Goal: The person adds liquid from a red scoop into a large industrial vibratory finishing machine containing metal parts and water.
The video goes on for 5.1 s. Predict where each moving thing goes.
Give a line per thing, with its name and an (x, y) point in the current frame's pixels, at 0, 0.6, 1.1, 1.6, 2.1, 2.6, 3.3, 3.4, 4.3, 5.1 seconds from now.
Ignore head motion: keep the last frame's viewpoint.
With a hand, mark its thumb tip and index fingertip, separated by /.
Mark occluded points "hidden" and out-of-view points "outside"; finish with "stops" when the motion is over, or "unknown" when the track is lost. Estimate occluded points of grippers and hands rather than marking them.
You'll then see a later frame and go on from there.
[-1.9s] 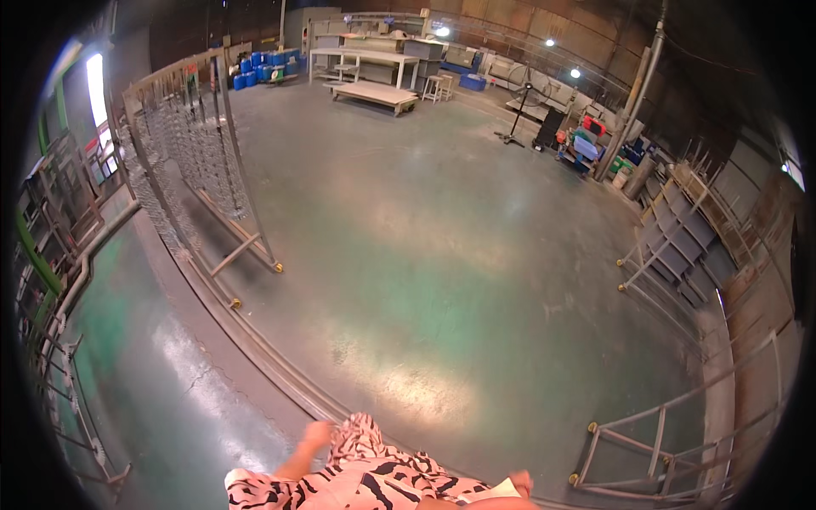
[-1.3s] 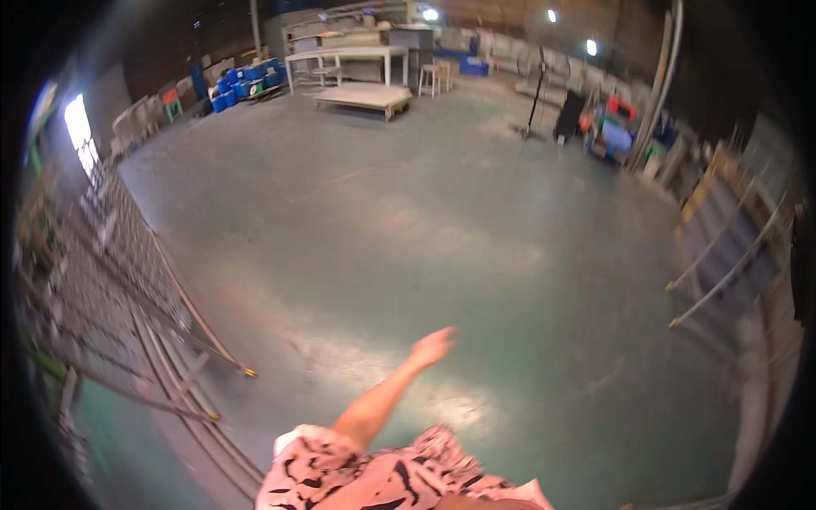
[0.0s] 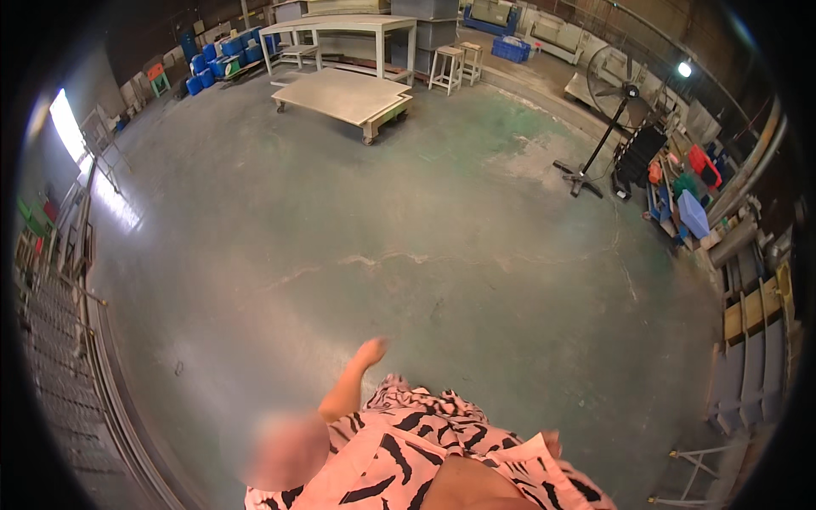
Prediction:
left hand: (385, 347)/(385, 340) (412, 178)/(411, 174) (440, 150)/(441, 149) (469, 86)/(471, 86) (485, 78)/(487, 80) (503, 67)/(503, 68) (542, 55)/(543, 58) (542, 51)/(542, 53) (543, 31)/(542, 32) (563, 38)/(563, 39)
right hand: (534, 432)/(534, 436) (530, 278)/(530, 278) (540, 164)/(542, 168) (536, 144)/(538, 148) (547, 107)/(547, 110) (550, 97)/(551, 100) (549, 53)/(549, 54) (549, 51)/(548, 52) (570, 66)/(570, 67) (576, 66)/(576, 67)

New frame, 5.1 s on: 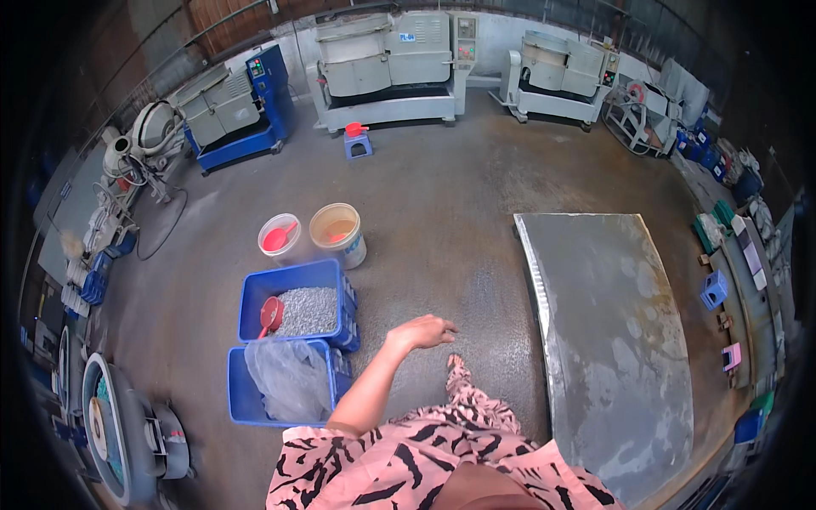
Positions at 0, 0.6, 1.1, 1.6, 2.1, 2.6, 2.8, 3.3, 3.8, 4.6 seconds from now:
left hand: (449, 341)/(449, 330) (371, 225)/(367, 227) (408, 119)/(408, 121) (368, 118)/(367, 121) (356, 99)/(356, 101) (371, 94)/(375, 97) (372, 102)/(377, 105) (369, 126)/(373, 129) (358, 127)/(362, 128) (341, 174)/(342, 174)
right hand: (557, 451)/(559, 456) (482, 222)/(483, 215) (518, 214)/(524, 219) (422, 121)/(421, 120) (438, 147)/(438, 150) (444, 175)/(444, 176) (462, 160)/(461, 160) (477, 152)/(479, 153) (428, 124)/(429, 120) (431, 141)/(432, 139)

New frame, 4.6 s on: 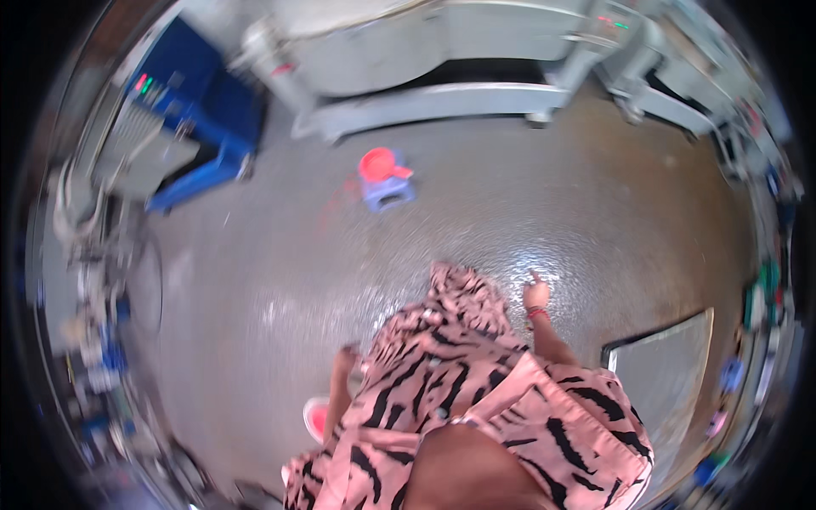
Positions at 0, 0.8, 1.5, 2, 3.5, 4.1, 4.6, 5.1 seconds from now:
left hand: (361, 347)/(362, 339) (335, 308)/(336, 300) (353, 311)/(359, 300) (409, 306)/(414, 300) (440, 360)/(440, 358) (453, 377)/(457, 372) (447, 364)/(451, 358) (360, 347)/(361, 342)
right hand: (534, 283)/(537, 271) (466, 174)/(462, 157) (529, 277)/(538, 267) (579, 334)/(591, 323) (590, 345)/(592, 336) (600, 355)/(600, 349) (585, 355)/(585, 349) (552, 332)/(552, 329)

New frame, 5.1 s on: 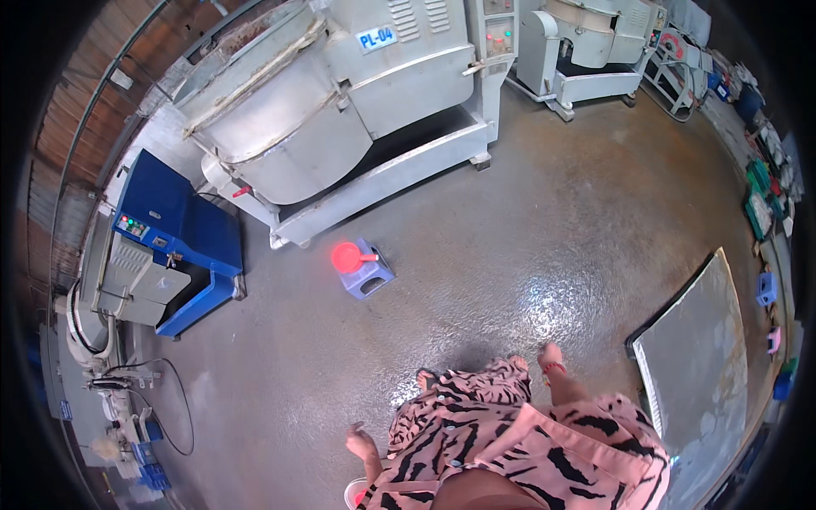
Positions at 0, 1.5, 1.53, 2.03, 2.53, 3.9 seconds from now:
red valve lever: (241, 191) (241, 191) (241, 191) (256, 196) (270, 201) hidden
left hand: (358, 427)/(358, 423) (241, 211)/(241, 210) (244, 205)/(243, 204) (262, 198)/(265, 197) (266, 211)/(268, 213) (313, 299)/(311, 308)
right hand: (542, 352)/(541, 349) (214, 40)/(221, 24) (215, 40)/(222, 24) (225, 36)/(239, 21) (213, 56)/(220, 43) unknown

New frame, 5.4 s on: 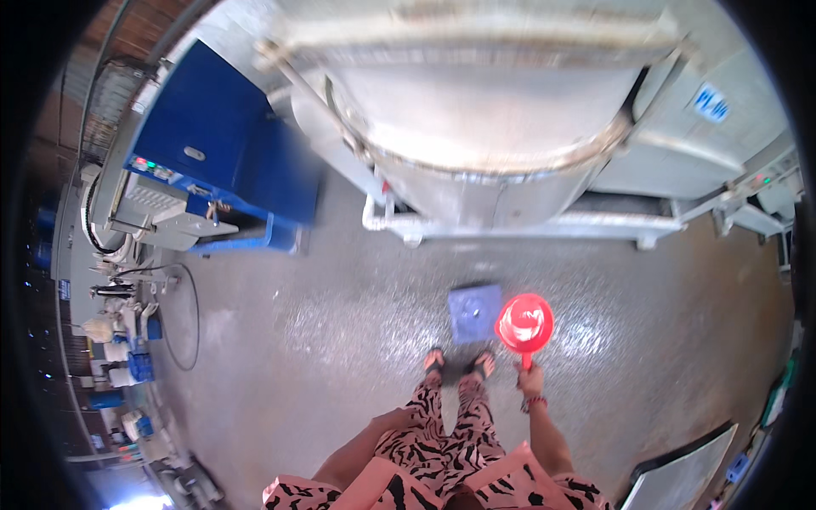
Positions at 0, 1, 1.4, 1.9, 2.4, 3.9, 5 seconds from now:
red plastic scoop: (525, 324) (739, 284) hidden hidden hidden hidden hidden
left hand: (418, 424)/(418, 412) (208, 48)/(208, 37) outside outside outside outside (242, 14)/(226, 16)
right hand: (517, 362)/(521, 368) (694, 333)/(694, 347) unknown

